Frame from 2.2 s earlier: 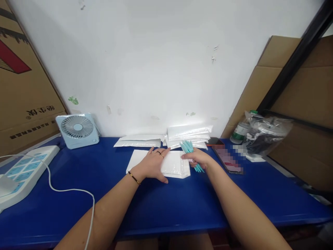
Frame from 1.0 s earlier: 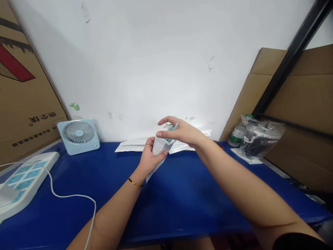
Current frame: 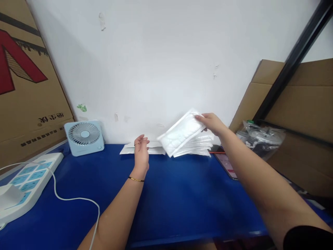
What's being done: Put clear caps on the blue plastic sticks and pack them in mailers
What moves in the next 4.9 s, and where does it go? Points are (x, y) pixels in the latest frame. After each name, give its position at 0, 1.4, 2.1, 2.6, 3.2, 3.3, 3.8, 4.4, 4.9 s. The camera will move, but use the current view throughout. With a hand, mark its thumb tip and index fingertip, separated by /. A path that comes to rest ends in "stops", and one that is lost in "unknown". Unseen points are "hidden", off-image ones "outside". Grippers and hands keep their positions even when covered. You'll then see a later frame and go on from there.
white bubble mailer: (182, 133) (192, 135) stops
white bubble mailer: (146, 144) (165, 157) (154, 146) (137, 138) (126, 160) (122, 168) (122, 172) stops
bunch of blue plastic sticks: hidden hidden (174, 171) (163, 175) (160, 177) (165, 177) (186, 183) stops
left hand: (147, 139)/(145, 137) (158, 140)/(151, 133) (150, 118)/(144, 114) (136, 109)/(132, 102) (162, 150)/(155, 134) (160, 163)/(153, 146) (173, 178)/(170, 173) (171, 163)/(168, 164) (172, 171)/(169, 171)
right hand: (194, 118)/(197, 125) (185, 186)/(183, 157) (170, 181)/(168, 164) (172, 181)/(167, 164) (165, 186)/(158, 170) (171, 186)/(164, 172) (187, 159)/(184, 158) (186, 162)/(186, 163) (184, 171)/(185, 170)

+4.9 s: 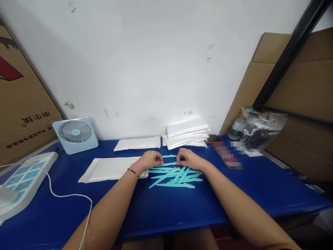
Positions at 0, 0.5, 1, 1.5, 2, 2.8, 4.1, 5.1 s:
left hand: (164, 164)/(162, 164) (163, 163)/(163, 164) (163, 159)/(162, 157) (168, 167)/(165, 168) (167, 169)/(164, 165) (166, 158)/(164, 158) (164, 151)/(166, 151) (167, 156)/(170, 154)
right hand: (177, 164)/(178, 162) (175, 159)/(176, 160) (184, 154)/(183, 154) (177, 165)/(179, 164) (183, 160)/(183, 160) (189, 165)/(186, 163) (188, 164)/(189, 161) (186, 168)/(187, 165)

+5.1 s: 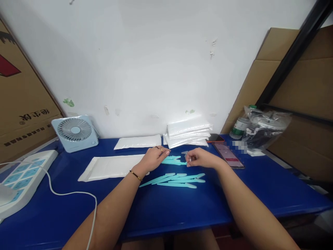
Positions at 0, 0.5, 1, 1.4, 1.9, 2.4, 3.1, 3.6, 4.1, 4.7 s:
blue plastic stick: (177, 185) (177, 185) (177, 185) (177, 185) (177, 185) (177, 185) (177, 185) (177, 185) (177, 185) (178, 177)
left hand: (168, 155)/(171, 153) (162, 161)/(161, 156) (165, 166)/(164, 167) (168, 163)/(168, 160) (171, 165)/(168, 166) (176, 175)/(176, 171) (163, 158)/(162, 157) (174, 172)/(172, 173) (164, 159)/(162, 160) (176, 178)/(173, 178)
right hand: (188, 167)/(188, 165) (188, 154)/(189, 153) (177, 164)/(176, 162) (187, 152)/(187, 151) (182, 166)/(183, 167) (191, 149)/(190, 149) (190, 155)/(190, 155) (193, 163)/(191, 162) (190, 157)/(191, 160) (191, 163)/(190, 164)

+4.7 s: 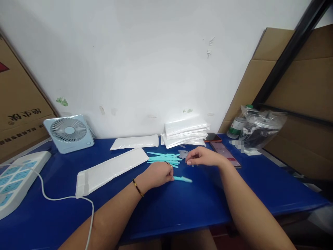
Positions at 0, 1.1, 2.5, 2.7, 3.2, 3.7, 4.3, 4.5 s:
left hand: (174, 179)/(171, 179) (161, 156)/(160, 156) (164, 152)/(164, 157) (163, 152)/(163, 156) (162, 152)/(162, 156) (164, 154)/(164, 153) (165, 170)/(164, 170) (162, 164)/(162, 167)
right hand: (189, 164)/(188, 164) (192, 151)/(190, 152) (184, 147)/(184, 146) (185, 146)/(185, 145) (186, 145)/(186, 145) (179, 149)/(180, 149) (185, 158)/(186, 157) (184, 155)/(186, 155)

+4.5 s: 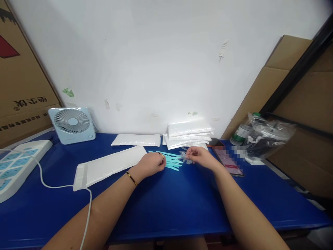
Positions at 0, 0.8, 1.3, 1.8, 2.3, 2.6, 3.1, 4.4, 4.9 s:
left hand: (163, 164)/(162, 168) (167, 160)/(170, 156) (173, 171)/(175, 169) (168, 161)/(172, 159) (164, 154)/(168, 154) (166, 155)/(170, 152) (165, 160)/(164, 162) (168, 157)/(168, 154) (166, 162)/(164, 164)
right hand: (185, 158)/(187, 158) (184, 150)/(185, 151) (186, 155)/(185, 154) (185, 155)/(185, 156) (183, 153)/(180, 152) (183, 153)/(181, 152) (187, 160)/(188, 160) (180, 153)/(180, 153) (192, 166)/(192, 164)

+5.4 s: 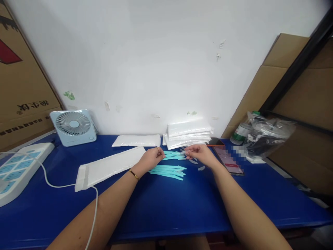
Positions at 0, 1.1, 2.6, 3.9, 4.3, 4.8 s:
left hand: (165, 156)/(163, 157) (166, 164)/(165, 167) (167, 164)/(166, 166) (166, 169)/(164, 169) (166, 168)/(164, 168) (170, 168)/(168, 166)
right hand: (186, 152)/(185, 152) (194, 167)/(192, 166) (189, 167)/(188, 166) (190, 170)/(190, 169) (185, 168)/(185, 169) (193, 155)/(192, 155)

